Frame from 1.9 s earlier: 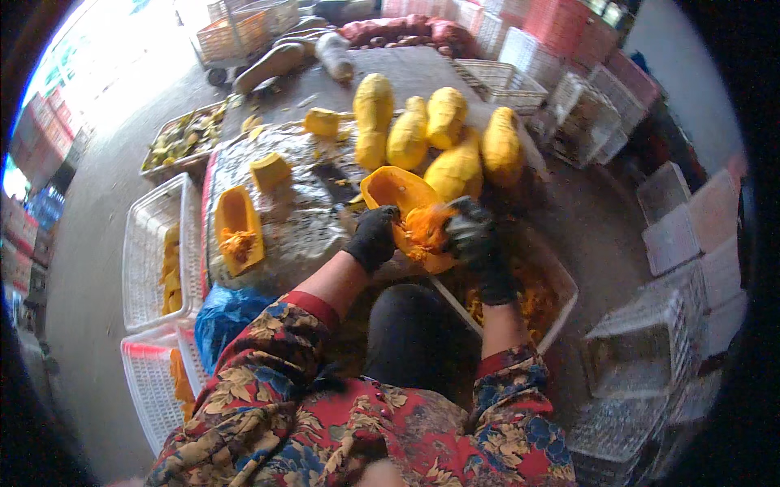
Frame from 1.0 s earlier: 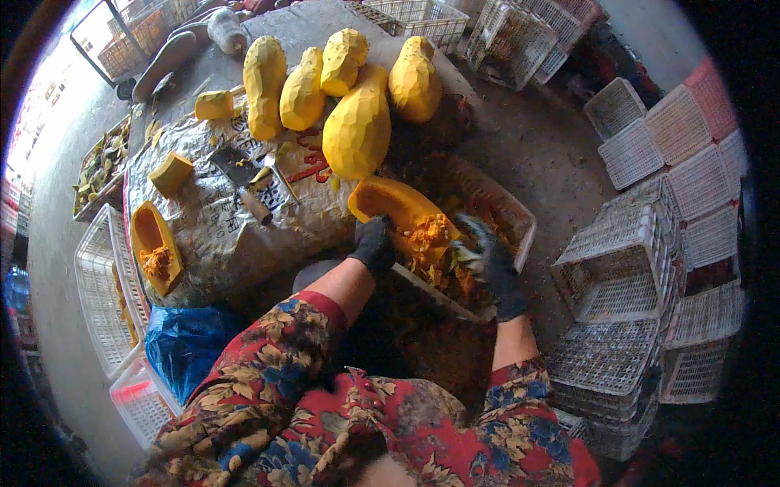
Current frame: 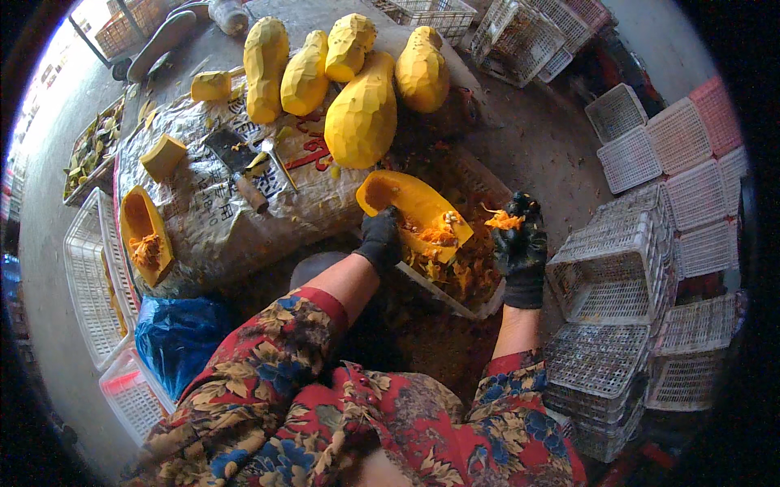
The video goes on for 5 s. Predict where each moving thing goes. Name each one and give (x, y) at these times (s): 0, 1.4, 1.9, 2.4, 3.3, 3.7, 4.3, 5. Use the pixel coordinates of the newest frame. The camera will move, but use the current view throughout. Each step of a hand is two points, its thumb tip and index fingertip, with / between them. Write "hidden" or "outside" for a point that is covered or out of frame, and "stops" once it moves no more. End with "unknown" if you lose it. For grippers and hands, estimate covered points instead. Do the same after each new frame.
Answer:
peeled pumpkin half: (414, 214) (479, 253) (536, 312) (541, 313) (550, 332) (555, 325) (542, 316) (544, 318)
left hand: (396, 208)/(394, 201) (453, 229)/(456, 228) (520, 280)/(514, 275) (520, 291)/(521, 277) (552, 313)/(549, 295) (545, 303)/(543, 286) (523, 323)/(523, 306) (511, 319)/(515, 300)
right hand: (528, 217)/(521, 199) (457, 296)/(460, 271) (497, 347)/(515, 336) (518, 357)/(528, 338) (537, 356)/(532, 342) (520, 344)/(522, 333) (539, 327)/(540, 317) (540, 346)/(548, 331)

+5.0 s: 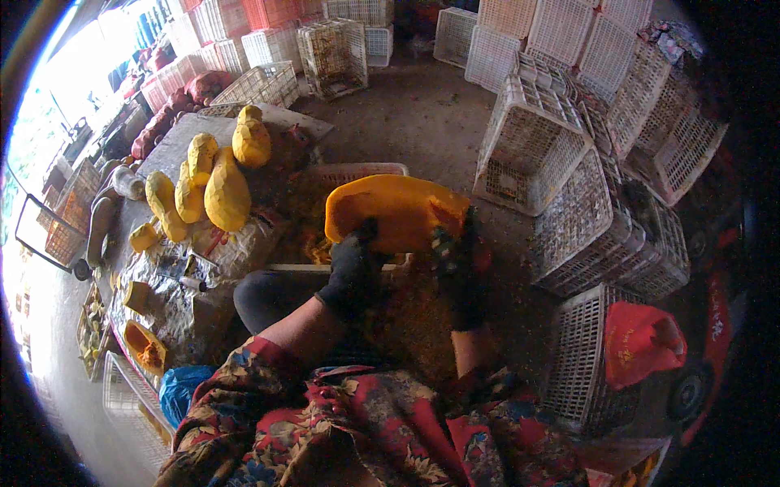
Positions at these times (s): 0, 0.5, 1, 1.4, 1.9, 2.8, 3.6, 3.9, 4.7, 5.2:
peeled pumpkin half: (399, 213) (397, 221) (392, 226) (385, 230) (347, 227) (167, 290) (164, 303) stops
peeled pumpkin half: (146, 347) (146, 347) (146, 347) (146, 347) (146, 347) (146, 347) (149, 343) (173, 291) (334, 240) (334, 238)
clump of orange pumpkin pulp: (151, 356) (151, 356) (151, 356) (151, 356) (151, 356) (151, 356) (154, 351) (175, 298) (258, 235) (325, 191)
left hand: (380, 237)/(379, 224) (385, 240)/(393, 230) (374, 243)/(376, 236) (369, 243)/(375, 231) (329, 238)/(344, 231) (157, 289)/(159, 287) (139, 338)/(142, 330) (158, 291)/(164, 286) (320, 235)/(314, 232) (319, 240)/(313, 233)
right hand: (444, 240)/(448, 225) (466, 229)/(487, 214) (438, 233)/(446, 216) (456, 222)/(457, 207) (480, 216)/(470, 205) (296, 236)/(291, 229) (165, 349)/(163, 340) (177, 295)/(178, 269) (331, 245)/(327, 231) (338, 177)/(334, 173)

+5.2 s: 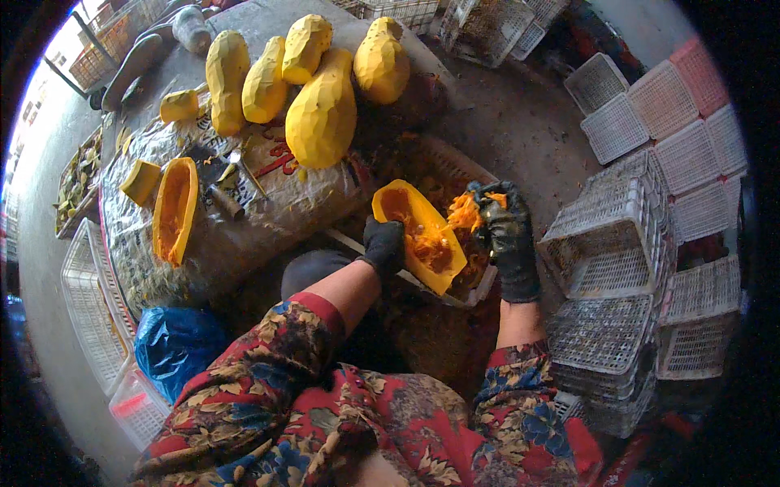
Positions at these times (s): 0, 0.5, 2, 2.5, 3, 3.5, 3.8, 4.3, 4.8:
peeled pumpkin half: (419, 236) (415, 229) (460, 248) (463, 269) (486, 282) (488, 288) (469, 287) (454, 283) (445, 268)
left hand: (400, 226)/(396, 212) (394, 217)/(384, 207) (445, 253)/(449, 243) (449, 258)/(450, 244) (464, 265)/(467, 249) (475, 275)/(474, 261) (455, 268)/(454, 259) (438, 266)/(436, 256) (433, 266)/(428, 257)
right hand: (486, 202)/(483, 192) (468, 206)/(473, 181) (461, 304)/(450, 276) (466, 324)/(466, 316) (513, 328)/(518, 318) (587, 381)/(579, 363) (501, 348)/(502, 338) (486, 337)/(491, 329) (443, 329)/(454, 288)

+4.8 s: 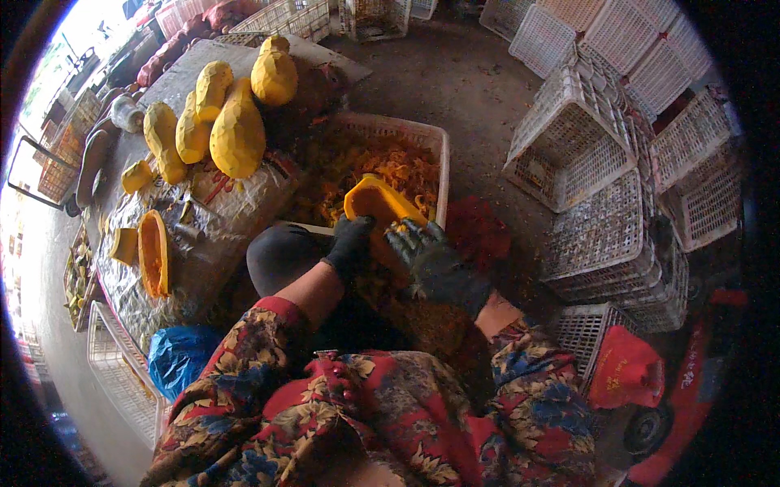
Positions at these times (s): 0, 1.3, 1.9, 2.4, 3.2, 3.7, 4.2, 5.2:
peeled pumpkin half: (385, 215) (434, 211) (433, 225) (419, 232) (347, 193) (280, 217) (149, 315) (149, 300)
left hand: (374, 218)/(370, 214) (411, 204)/(405, 190) (407, 220)/(406, 208) (391, 224)/(388, 209) (316, 200)/(325, 190) (221, 220)/(233, 210) (142, 322)/(139, 312) (138, 302)/(140, 304)
right hand: (403, 272)/(394, 227) (447, 270)/(446, 246) (472, 265)/(504, 227) (484, 247)/(487, 220) (467, 267)/(462, 248) (312, 201)/(302, 181) (178, 272)/(175, 260) (150, 287)/(153, 283)

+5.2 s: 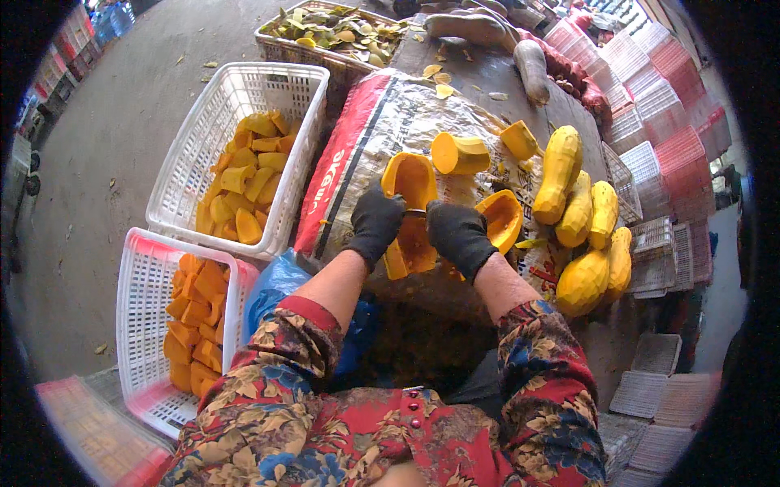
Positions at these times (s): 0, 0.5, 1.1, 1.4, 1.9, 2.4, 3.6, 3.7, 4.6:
peeled pumpkin half: (409, 214) (408, 209) (406, 200) (410, 199) (408, 198) (395, 197) (408, 208) (404, 205) (396, 195)
metal spoon: (417, 212) (420, 305) (418, 296) (416, 219) (418, 238) (420, 257) (429, 205) (420, 218) (436, 299)
left hand: (401, 197)/(389, 190) (395, 195)/(376, 173) (394, 191)/(374, 164) (397, 192)/(383, 172) (393, 179)/(380, 159) (381, 176)/(370, 161) (398, 205)/(379, 173) (393, 203)/(369, 170) (381, 188)/(361, 159)
right hand: (431, 218)/(435, 219) (429, 297)/(432, 290) (432, 297)/(435, 294) (423, 234)/(426, 233) (416, 241)/(419, 236) (430, 274)/(432, 267) (445, 222)/(448, 220) (434, 225)/(436, 224) (439, 277)/(436, 269)

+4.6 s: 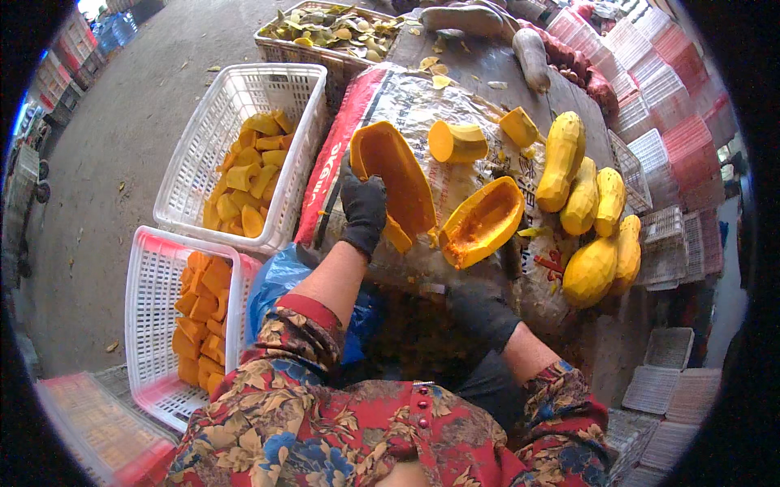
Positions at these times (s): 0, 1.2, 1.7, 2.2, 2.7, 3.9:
peeled pumpkin half: (481, 223) (503, 218) (503, 234) (483, 224) (484, 226) (506, 199)
metal spoon: (435, 289) hidden (488, 232) hidden hidden hidden
left hand: (378, 178)/(357, 151) (461, 225)/(454, 196) (456, 235)/(455, 207) (456, 199)/(455, 203) (460, 186)/(452, 184) (478, 167)/(472, 163)
right hand: (438, 266)/(435, 258) (509, 192)/(507, 193) (491, 244)/(489, 240) (462, 226)/(464, 227) (476, 237)/(478, 233) (482, 231)/(482, 222)

